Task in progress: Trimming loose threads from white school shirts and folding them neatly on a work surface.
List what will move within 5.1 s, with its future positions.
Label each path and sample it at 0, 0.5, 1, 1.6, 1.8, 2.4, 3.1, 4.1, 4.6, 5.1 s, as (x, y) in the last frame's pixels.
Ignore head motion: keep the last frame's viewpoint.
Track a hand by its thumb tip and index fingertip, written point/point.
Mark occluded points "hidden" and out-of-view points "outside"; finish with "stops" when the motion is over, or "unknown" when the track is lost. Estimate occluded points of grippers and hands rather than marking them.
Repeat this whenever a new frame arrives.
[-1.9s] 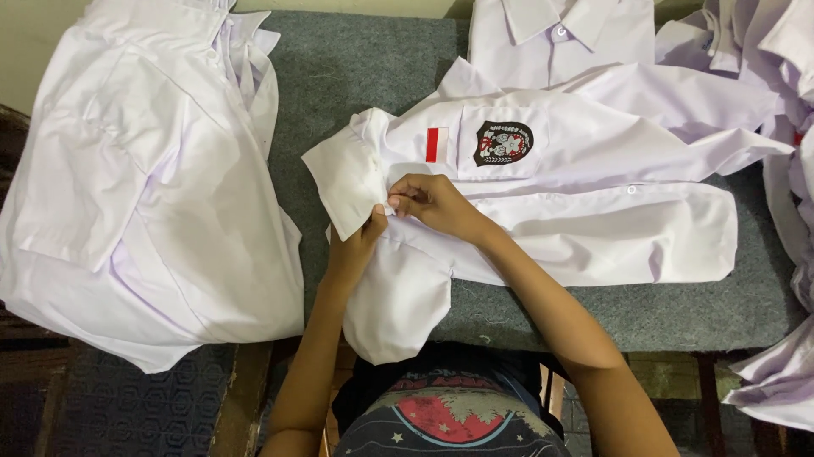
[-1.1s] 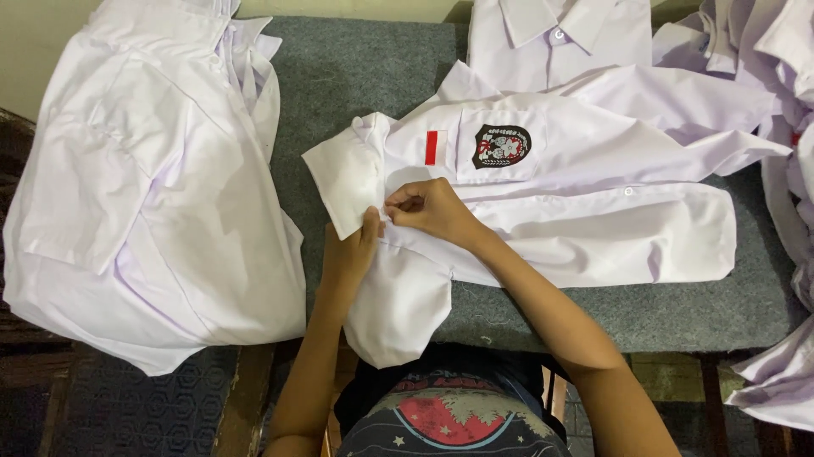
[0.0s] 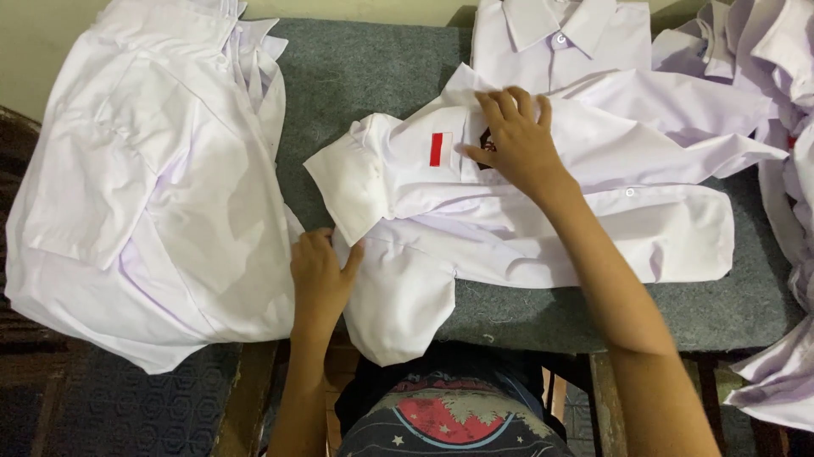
white short-sleeved school shirt with badge: (534, 201) (500, 174) (532, 176) (538, 190) (540, 199) (535, 201) (535, 199) (472, 205) (450, 221) (446, 224)
left hand: (360, 242)/(330, 236) (321, 181)/(312, 180) (312, 42)/(304, 31) (397, 135)/(390, 135) (426, 214)/(421, 223) (465, 246)/(460, 226) (415, 240)/(413, 217) (380, 218)/(369, 199) (351, 226)/(342, 235) (361, 161)/(365, 180)
right hand: (466, 149)/(479, 97) (525, 79)/(561, 84) (663, 59)/(654, 48) (632, 112)/(630, 80) (527, 168)/(525, 151) (478, 225)/(489, 235) (474, 221)/(479, 231) (582, 269)/(573, 258) (630, 380)/(618, 391) (575, 182)/(568, 191)

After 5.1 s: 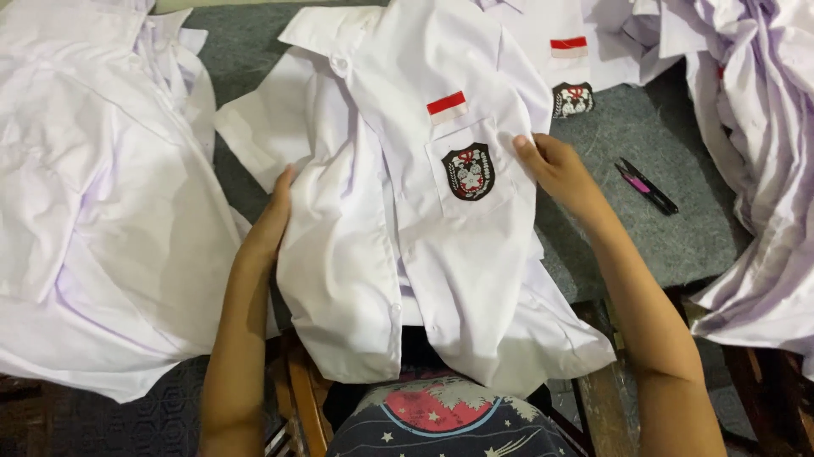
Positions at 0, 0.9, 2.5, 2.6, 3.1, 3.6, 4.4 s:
white short-sleeved school shirt with badge: (401, 203) (434, 200) (411, 182) (416, 201) (416, 211) (417, 197) (421, 195)
left hand: (298, 150)/(313, 171) (327, 190)/(335, 187) (324, 305)/(324, 272) (322, 345)/(352, 313) (376, 54)/(371, 46) outside/(392, 16) outside/(429, 7)
right hand: (524, 143)/(521, 154) (584, 136)/(601, 122) (453, 9)/(478, 10) (454, 18)/(483, 22) (483, 109)/(471, 89) (482, 70)/(459, 49) (476, 19)/(473, 18)

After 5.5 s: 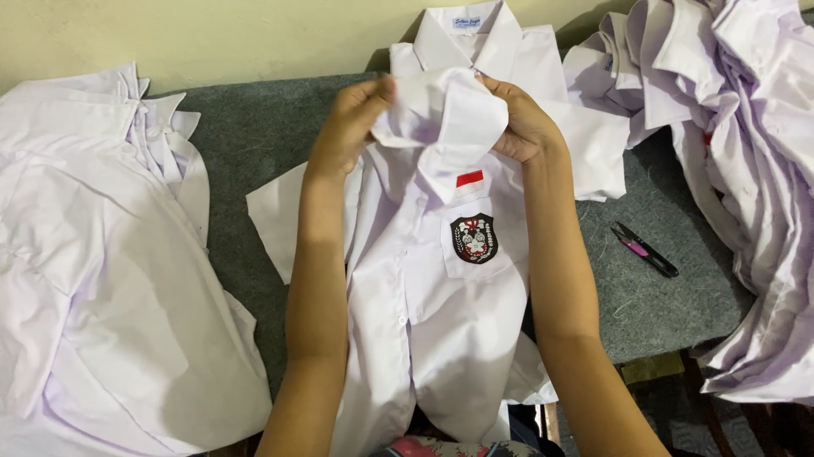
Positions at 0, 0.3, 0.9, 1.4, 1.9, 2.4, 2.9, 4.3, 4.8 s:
left hand: (390, 82)/(397, 110) (372, 64)/(364, 104) (367, 61)/(352, 109) (315, 42)/(311, 96) (357, 76)/(377, 93) (431, 120)/(442, 88) (369, 82)/(387, 86) (400, 129)/(406, 115) (407, 158)/(415, 137)
right hand: (473, 100)/(466, 92) (480, 71)/(477, 97) (466, 128)/(471, 114) (461, 105)/(445, 94) (487, 87)/(491, 102) (459, 80)/(480, 110) (443, 88)/(467, 130) (445, 163)/(424, 112) (460, 127)/(451, 110)

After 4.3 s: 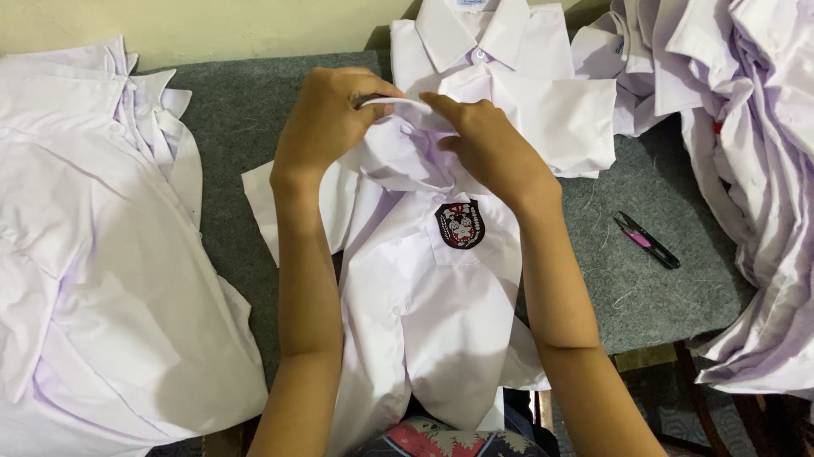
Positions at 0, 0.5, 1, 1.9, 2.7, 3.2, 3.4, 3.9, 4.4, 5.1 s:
left hand: (399, 112)/(406, 97) (406, 142)/(415, 120) (401, 104)/(394, 139) (393, 54)/(397, 66) (413, 46)/(417, 64) (387, 62)/(373, 57) (365, 78)/(359, 47) (377, 100)/(378, 111) (394, 100)/(401, 121) (394, 107)/(433, 78)
right hand: (445, 148)/(425, 94) (462, 111)/(453, 92) (480, 82)/(478, 62) (432, 132)/(424, 137) (438, 94)/(456, 43) (385, 159)/(422, 149) (399, 173)/(424, 167) (422, 171)/(444, 168) (444, 96)/(464, 62) (474, 93)/(454, 69)

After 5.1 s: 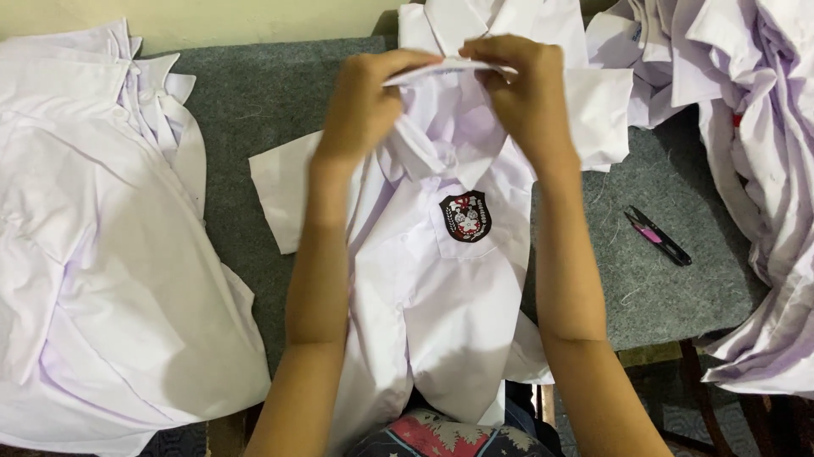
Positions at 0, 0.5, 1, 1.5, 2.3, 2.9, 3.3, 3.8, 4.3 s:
left hand: (401, 90)/(441, 60) (383, 96)/(400, 101) (417, 91)/(424, 76) (405, 111)/(427, 94) (389, 43)/(370, 78) (387, 35)/(388, 66) (386, 37)/(403, 36) (360, 120)/(373, 92) (303, 108)/(296, 70)
right hand: (484, 77)/(464, 51) (474, 98)/(458, 75) (453, 95)/(448, 83) (464, 102)/(458, 99) (530, 7)/(467, 33) (472, 84)/(479, 67) (468, 71)/(486, 65) (492, 96)/(478, 69) (584, 35)/(595, 83)

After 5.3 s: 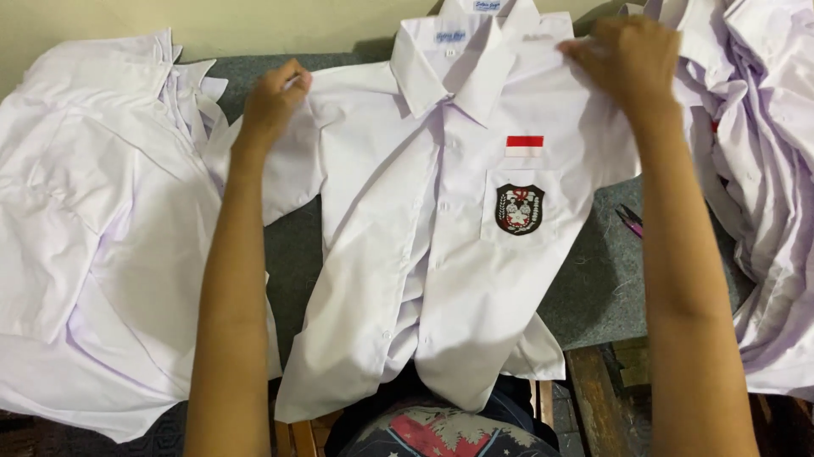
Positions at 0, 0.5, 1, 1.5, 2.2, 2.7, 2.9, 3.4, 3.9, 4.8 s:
left hand: (306, 79)/(305, 89) (288, 92)/(272, 110) (254, 110)/(229, 112) (291, 151)/(283, 123) (268, 147)/(227, 126) (313, 150)/(295, 124) (379, 138)/(364, 96) (570, 100)/(585, 66) (560, 111)/(575, 72) (555, 138)/(565, 101)
right hand: (557, 42)/(592, 41) (567, 32)/(609, 29) (332, 147)/(328, 117) (324, 186)/(318, 149) (330, 186)/(327, 149) (411, 182)/(402, 167) (561, 147)/(557, 152) (640, 127)/(641, 147) (722, 134)/(711, 148) (575, 131)/(579, 99)

